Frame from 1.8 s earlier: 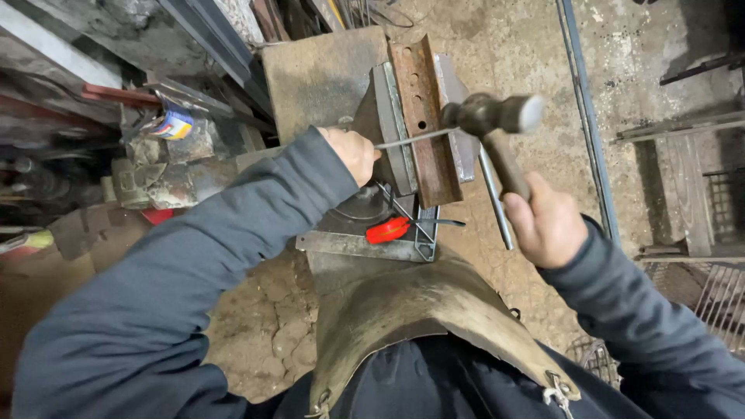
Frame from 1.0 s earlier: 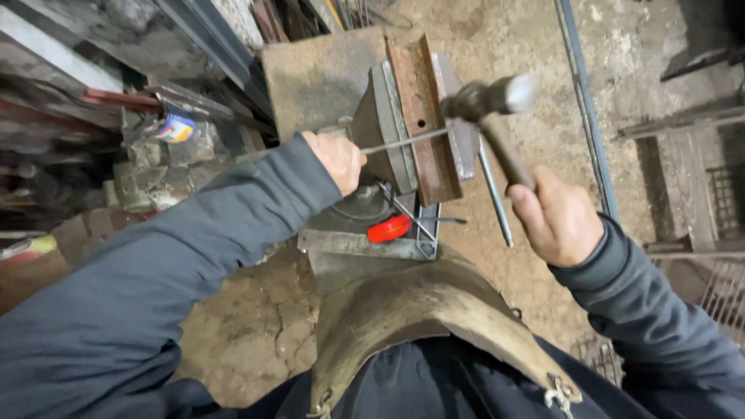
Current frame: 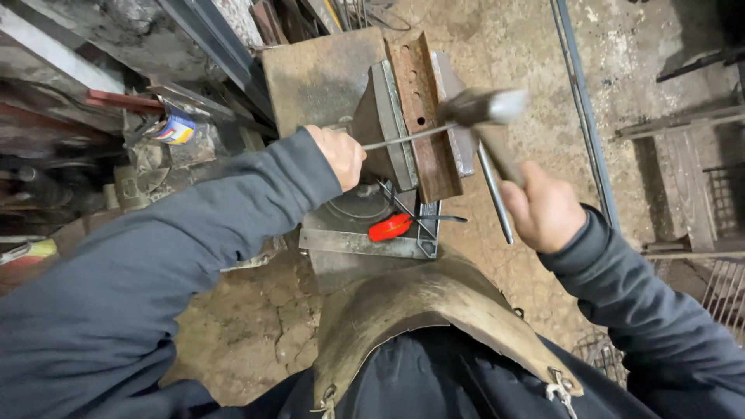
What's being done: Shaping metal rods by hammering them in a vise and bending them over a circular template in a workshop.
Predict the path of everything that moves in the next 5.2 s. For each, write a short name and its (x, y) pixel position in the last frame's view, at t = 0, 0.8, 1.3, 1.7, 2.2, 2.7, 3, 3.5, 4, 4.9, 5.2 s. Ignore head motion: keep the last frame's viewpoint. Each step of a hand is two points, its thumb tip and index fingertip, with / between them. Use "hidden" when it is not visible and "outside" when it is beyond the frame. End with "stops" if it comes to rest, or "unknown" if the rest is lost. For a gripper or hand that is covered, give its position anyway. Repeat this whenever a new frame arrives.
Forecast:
thin curved metal rod: (384, 143) (376, 149) (372, 147) (376, 148) (391, 166) (447, 237) (467, 283) (355, 212) (369, 230) (367, 145) (374, 147)
ball-peen hammer: (496, 145) (508, 145) (501, 141) (509, 145) (496, 134) (503, 153) (499, 169) (484, 212) (465, 195) (499, 158) (499, 154)
left hand: (361, 149)/(341, 150) (344, 158)/(326, 160) (337, 147)/(317, 151) (348, 153)/(322, 159) (359, 167)/(334, 172) (432, 258)/(425, 253) (413, 266)/(428, 256) (407, 232)/(409, 229) (407, 231)/(404, 232) (347, 142)/(353, 143) (350, 147)/(355, 148)
right hand: (512, 185)/(519, 184) (515, 192)/(524, 195) (512, 191)/(525, 198) (523, 193)/(529, 198) (482, 200)/(504, 193) (475, 207)/(474, 208) (487, 226)/(486, 231) (468, 286)/(464, 256) (471, 256)/(469, 251) (512, 202)/(517, 198) (507, 202)/(513, 194)

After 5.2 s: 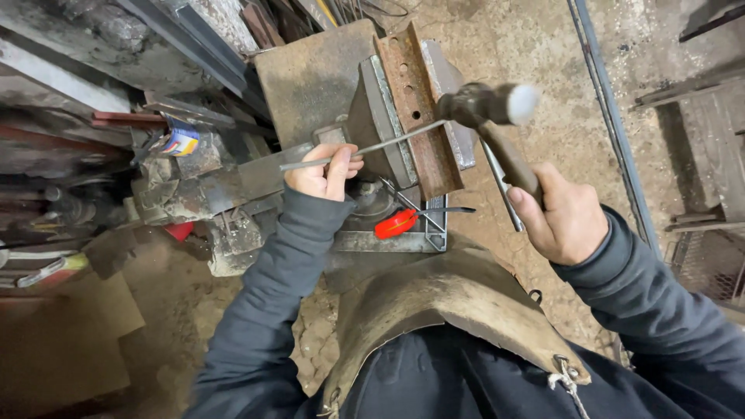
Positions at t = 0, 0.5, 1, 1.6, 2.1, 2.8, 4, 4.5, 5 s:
thin curved metal rod: (370, 148) (385, 146) (394, 141) (411, 134) (416, 130) (416, 130) (430, 120) (433, 125) (439, 116)
ball-peen hammer: (501, 145) (479, 145) (470, 152) (480, 138) (475, 147) (424, 93) (495, 135) (489, 136) (476, 138)
left hand: (345, 150)/(352, 150) (361, 149)/(367, 148) (372, 144)/(377, 144) (387, 141)/(394, 139) (394, 136)/(399, 134) (370, 142)/(379, 138) (383, 139)/(389, 147) (389, 136)/(394, 147) (379, 134)/(383, 148)
right hand: (511, 195)/(518, 186) (497, 191)/(510, 187) (495, 184)/(509, 173) (498, 186)/(515, 179) (505, 182)/(514, 172) (433, 130)/(443, 113) (501, 183)/(510, 172) (499, 182)/(512, 170) (492, 176)/(505, 166)

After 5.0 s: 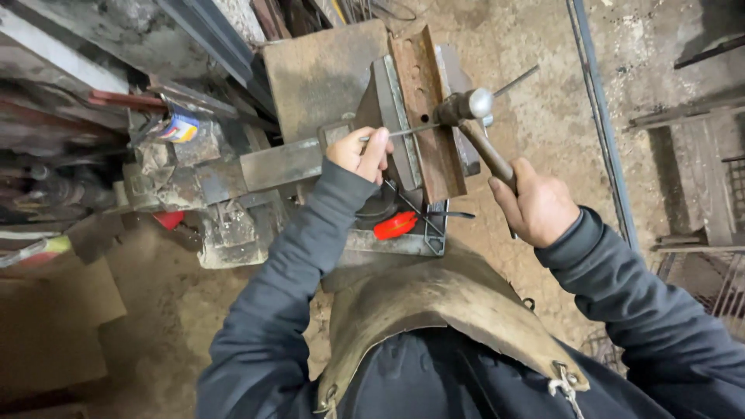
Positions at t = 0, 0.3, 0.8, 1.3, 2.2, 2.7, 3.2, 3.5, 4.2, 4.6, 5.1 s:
thin curved metal rod: (448, 120) (448, 117) (466, 108) (452, 179) (431, 210) (379, 142) (382, 147) (381, 151) (384, 147) (389, 145) (398, 148)
ball-peen hammer: (483, 144) (493, 138) (488, 138) (533, 130) (519, 151) (529, 170) (513, 155) (498, 161) (488, 153) (512, 144) (488, 146)
left hand: (387, 134)/(389, 147) (391, 135)/(393, 151) (401, 133)/(401, 148) (428, 182)/(413, 187) (399, 221)/(403, 200) (360, 134)/(365, 139) (361, 141)/(361, 151) (363, 142)/(363, 153) (367, 139)/(366, 149) (372, 144)/(369, 151) (378, 144)/(374, 149)
right hand: (496, 183)/(509, 174) (506, 187)/(519, 179) (506, 181)/(520, 180) (512, 201)/(521, 176) (468, 184)/(466, 189) (538, 216)/(532, 207) (518, 205)/(523, 177) (508, 203)/(514, 178) (512, 192)/(524, 178) (513, 194)/(516, 170) (505, 194)/(511, 180)

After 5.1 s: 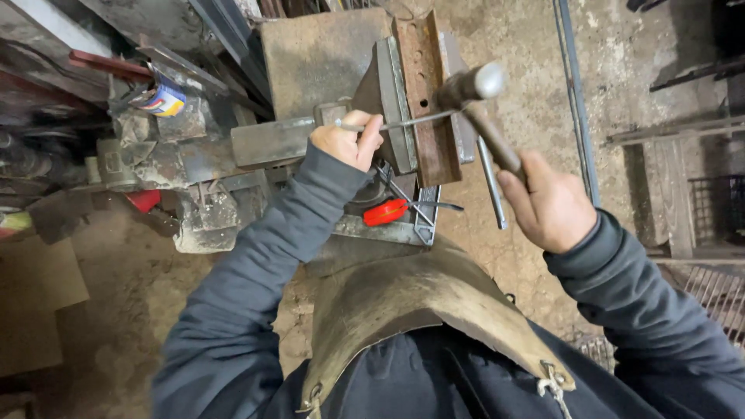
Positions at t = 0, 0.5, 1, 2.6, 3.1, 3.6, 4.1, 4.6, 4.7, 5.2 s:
thin curved metal rod: (398, 125) (403, 123) (407, 123) outside outside outside outside outside outside outside
red tape measure: (385, 212) (385, 212) (385, 212) (375, 223) (244, 350) outside outside outside outside outside
left hand: (379, 119)/(374, 125) (384, 115)/(381, 122) (390, 119)/(390, 127) outside outside outside outside outside outside outside
right hand: (502, 176)/(509, 163) (502, 169)/(512, 158) (504, 173)/(515, 160) (391, 234)/(381, 215) unknown

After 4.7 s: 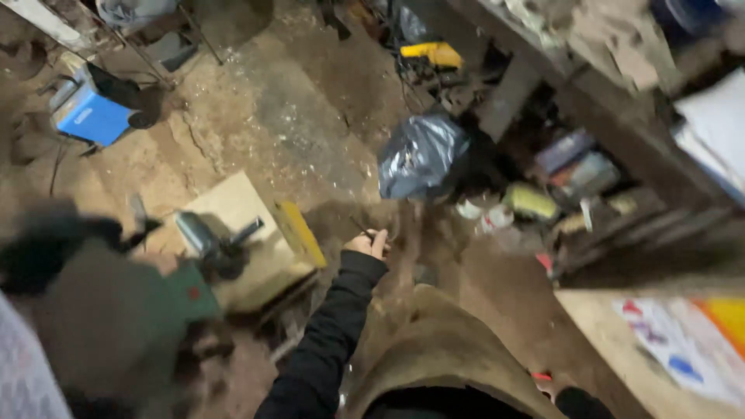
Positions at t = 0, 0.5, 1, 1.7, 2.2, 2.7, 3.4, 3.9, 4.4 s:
thin curved metal rod: (370, 235) (256, 77) outside outside outside stops
red tape measure: (541, 378) (379, 77) outside outside stops
left hand: (385, 234)/(385, 244) (265, 71)/(271, 78) outside outside outside outside outside stops
right hand: (530, 376)/(533, 380) (372, 85)/(377, 72) outside outside outside outside outside stops

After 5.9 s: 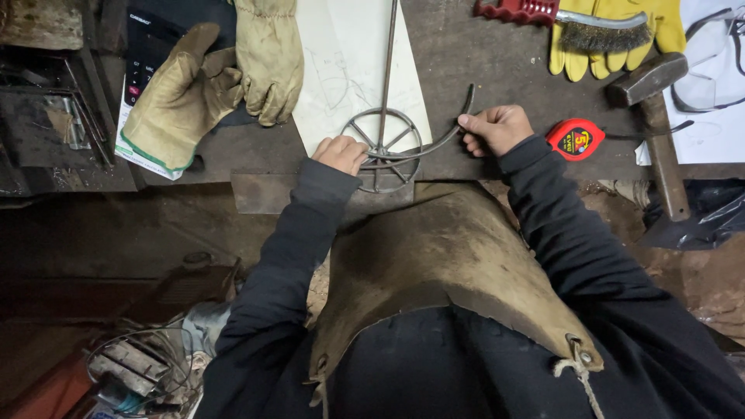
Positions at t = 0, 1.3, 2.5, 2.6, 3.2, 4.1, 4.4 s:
thin curved metal rod: (427, 151) (426, 151) (417, 211) (420, 224) (441, 213) (336, 208) (315, 205)
heavy square-headed hammer: (660, 134) (660, 134) (660, 134) (652, 135) (632, 101) (526, 223) (394, 247)
left hand: (363, 157)/(363, 147) (363, 156)/(362, 148) (413, 206)/(417, 198) (414, 215)/(419, 198) (436, 231)/(439, 214) (314, 208)/(312, 197) (286, 207)/(290, 200)
right hand: (464, 118)/(466, 130) (463, 117)/(467, 131) (553, 182)/(594, 162) (601, 171)/(643, 153) (639, 161)/(674, 150) (494, 288)/(501, 284) (381, 309)/(390, 289)

